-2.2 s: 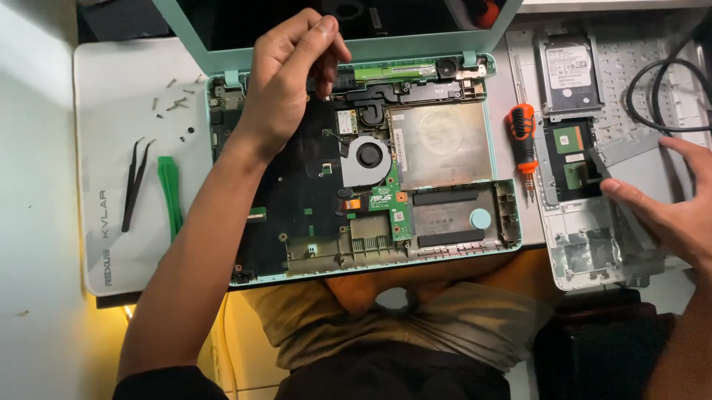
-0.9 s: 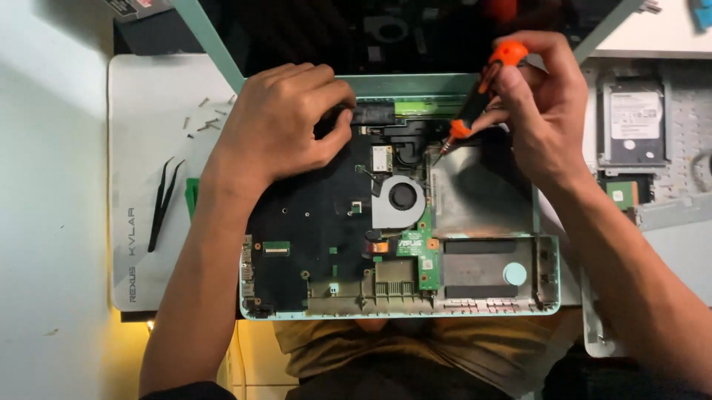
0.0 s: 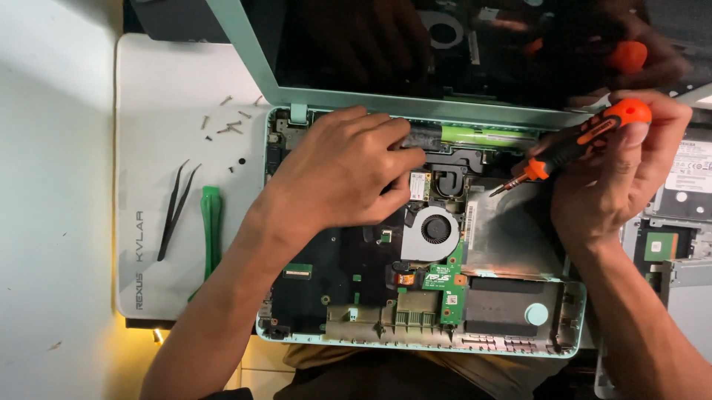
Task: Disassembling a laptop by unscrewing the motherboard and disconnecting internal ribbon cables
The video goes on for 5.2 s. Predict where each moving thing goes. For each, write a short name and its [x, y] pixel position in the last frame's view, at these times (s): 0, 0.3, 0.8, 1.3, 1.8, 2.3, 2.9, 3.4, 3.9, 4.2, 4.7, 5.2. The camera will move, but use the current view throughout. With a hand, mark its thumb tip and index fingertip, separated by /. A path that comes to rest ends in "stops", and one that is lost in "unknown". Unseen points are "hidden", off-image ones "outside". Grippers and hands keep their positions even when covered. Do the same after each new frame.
orange and black screwdriver: [570, 147] [567, 148] [566, 142] [560, 143] [556, 142] [555, 142] [559, 143] [556, 144] [558, 142] [557, 141] [560, 139] [558, 144]
left hand: [400, 167]/[398, 168] [405, 163]/[403, 165] [373, 134]/[381, 135] [382, 153]/[400, 151] [393, 157]/[395, 159] [383, 156]/[397, 157] [384, 152]/[400, 154] [412, 139]/[413, 136] [391, 123]/[409, 131] [394, 125]/[406, 134] [316, 124]/[312, 134] [341, 150]/[326, 140]
right hand: [637, 127]/[624, 111] [636, 125]/[618, 111] [636, 128]/[635, 113] [617, 129]/[621, 112] [614, 130]/[609, 110] [614, 133]/[608, 111] [623, 128]/[611, 110] [617, 128]/[608, 110] [617, 128]/[607, 111] [615, 129]/[606, 113] [618, 123]/[614, 103] [615, 128]/[615, 109]

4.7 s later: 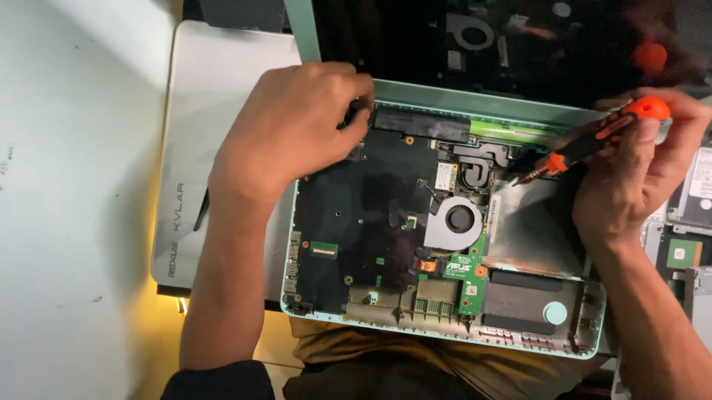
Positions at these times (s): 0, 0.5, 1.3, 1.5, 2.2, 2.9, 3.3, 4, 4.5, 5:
orange and black screwdriver: [587, 142] [585, 143] [586, 143] [587, 143] [585, 145] [474, 157] [413, 148] [395, 147] [394, 144] [409, 155]
left hand: [356, 111]/[351, 120] [377, 136]/[362, 128] [365, 119]/[356, 123] [363, 118]/[361, 120] [342, 108]/[355, 110] [330, 158]/[343, 147] [333, 160]/[343, 142] [325, 157]/[346, 131] [323, 152]/[340, 137] [329, 156]/[346, 142]
right hand: [650, 119]/[645, 104] [646, 125]/[646, 110] [645, 126]/[641, 108] [642, 124]/[639, 109] [648, 123]/[636, 112] [455, 181]/[433, 121] [409, 151]/[373, 130] [396, 145]/[365, 123] [394, 148]/[371, 122] [410, 158]/[366, 128]

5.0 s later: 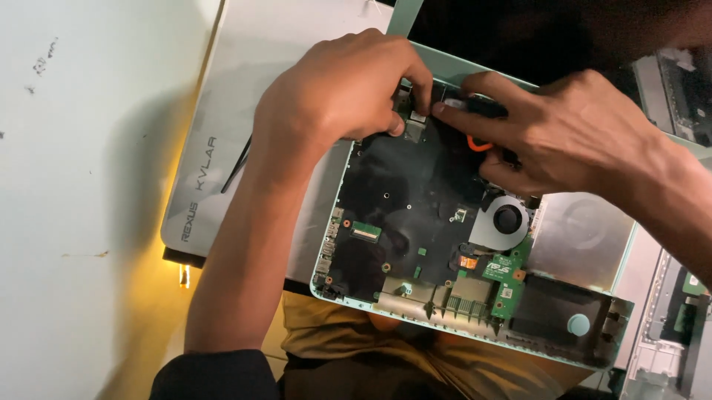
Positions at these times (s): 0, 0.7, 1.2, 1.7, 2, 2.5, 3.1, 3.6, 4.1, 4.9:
orange and black screwdriver: [483, 139] [449, 127] [458, 111] [469, 107] [468, 120] [581, 189] [601, 217] [615, 210] stops
left hand: [393, 130]/[413, 117] [377, 116]/[412, 100] [389, 98]/[399, 105] outside outside outside [557, 80]/[538, 73] [517, 106]/[503, 114] stops
right hand: [483, 143]/[440, 104] [450, 133]/[442, 106] [457, 114]/[456, 90] [468, 108]/[484, 101] [457, 121]/[484, 100] [563, 200]/[566, 168] [574, 227]/[589, 196] [618, 166]/[609, 150] [589, 144]/[603, 132] [598, 132]/[611, 144]

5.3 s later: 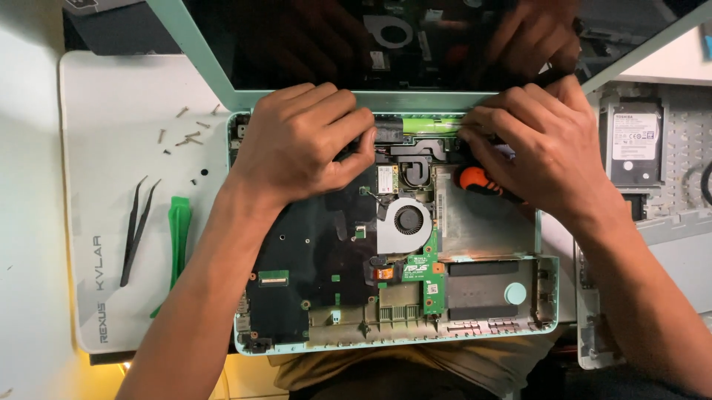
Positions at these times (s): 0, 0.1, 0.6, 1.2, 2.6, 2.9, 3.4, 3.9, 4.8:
left hand: [363, 117]/[351, 134] [361, 117]/[351, 134] [362, 120]/[352, 134] [362, 119]/[352, 134] [287, 86]/[266, 111] [267, 113]/[254, 132] [296, 136]/[291, 138] [314, 179]/[325, 155] [302, 181]/[286, 154]
right hand: [462, 119]/[476, 117] [463, 121]/[475, 118] [492, 114]/[495, 121] [499, 117]/[502, 117] [486, 127]/[492, 129] [494, 123]/[499, 124] stops

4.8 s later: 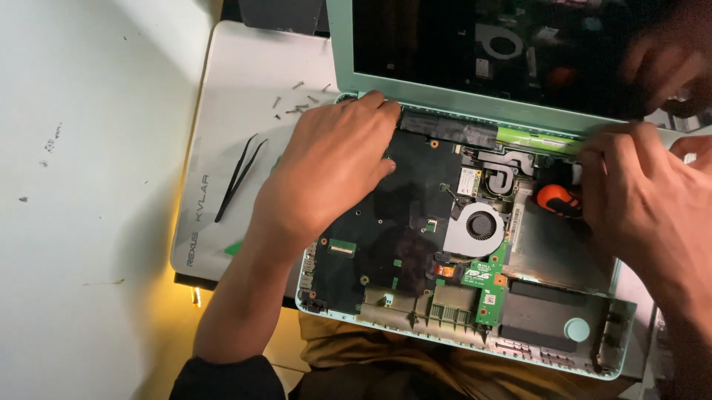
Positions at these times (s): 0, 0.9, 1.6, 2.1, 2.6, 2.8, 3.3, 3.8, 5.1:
black plastic insulating sheet: [379, 218] [379, 218] [379, 218] [380, 219] [380, 227] [381, 223] [382, 223] [385, 235] [400, 233]
left hand: [387, 166]/[380, 138] [376, 150]/[384, 133] [376, 75]/[359, 103] [371, 110]/[360, 131] [373, 162]/[386, 165] [398, 157]/[385, 170] [410, 181]/[403, 143] [405, 175]/[406, 145] [403, 173]/[395, 165]
right hand: [595, 151]/[597, 152] [568, 150]/[584, 139] [406, 166]/[385, 131] [404, 189]/[395, 154] [452, 177]/[447, 147] [462, 132]/[462, 116] [501, 154]/[493, 133] [576, 169]/[596, 152] [602, 152]/[602, 153]

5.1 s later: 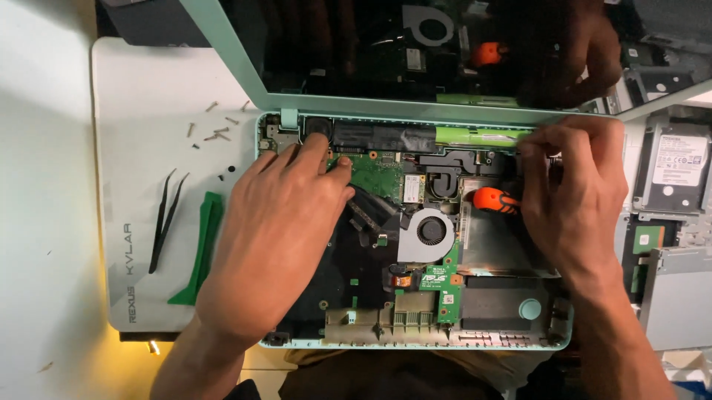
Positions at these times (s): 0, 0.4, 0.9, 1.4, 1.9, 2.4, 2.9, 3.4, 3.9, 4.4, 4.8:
orange and black screwdriver: [506, 203] [506, 203] [506, 203] [506, 203] [506, 203] [506, 203] [506, 203] [506, 203] [521, 200] [523, 215] [485, 224]
black plastic insulating sheet: [354, 247] [354, 247] [337, 252] [329, 246] [329, 241] [329, 241] [329, 241] [329, 244] [327, 253] [329, 219] [329, 272]
left hand: [344, 192]/[335, 184] [344, 194]/[333, 179] [346, 196]/[334, 191] [345, 197]/[326, 191] [346, 185]/[328, 193] [349, 191]/[328, 192] [349, 192]/[330, 192] [362, 181]/[311, 196] [389, 187]/[316, 189] [385, 145]/[355, 132] [399, 237]/[397, 209]
right hand: [539, 141]/[538, 144] [535, 143]/[537, 144] [534, 143]/[537, 144] [529, 144]/[535, 146] [526, 140]/[534, 142] [531, 138]/[536, 144] [525, 139]/[535, 144] [529, 151]/[544, 126] [508, 203]/[513, 177] [513, 202]/[562, 144] [485, 224]/[521, 184]

